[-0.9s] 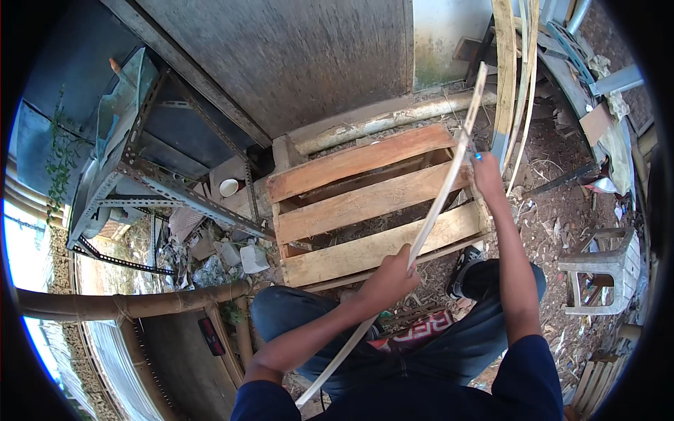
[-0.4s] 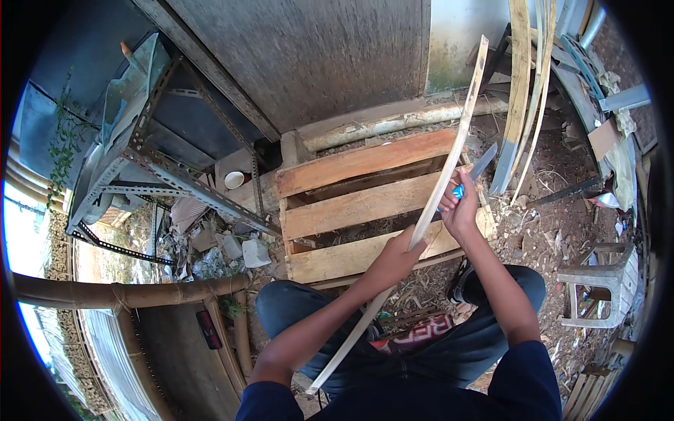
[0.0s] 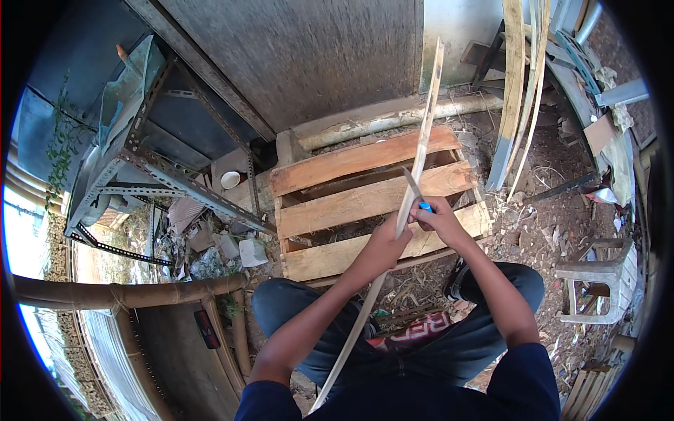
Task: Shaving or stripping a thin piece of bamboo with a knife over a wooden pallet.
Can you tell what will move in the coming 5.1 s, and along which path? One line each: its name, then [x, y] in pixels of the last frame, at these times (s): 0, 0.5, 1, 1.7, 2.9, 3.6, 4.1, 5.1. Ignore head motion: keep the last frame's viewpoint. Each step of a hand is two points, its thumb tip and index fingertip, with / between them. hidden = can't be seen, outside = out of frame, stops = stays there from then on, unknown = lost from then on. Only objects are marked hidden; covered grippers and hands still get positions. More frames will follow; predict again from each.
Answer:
knife with blue handle: [417, 193] [422, 208] [417, 204] [409, 208] [406, 209] stops
left hand: [414, 227]/[409, 231] [413, 249]/[403, 242] [415, 254]/[401, 244] [410, 256]/[394, 242] [410, 259]/[394, 245] stops
right hand: [415, 204]/[418, 215] [422, 212]/[428, 218] [417, 210]/[428, 218] [409, 216]/[415, 219] stops

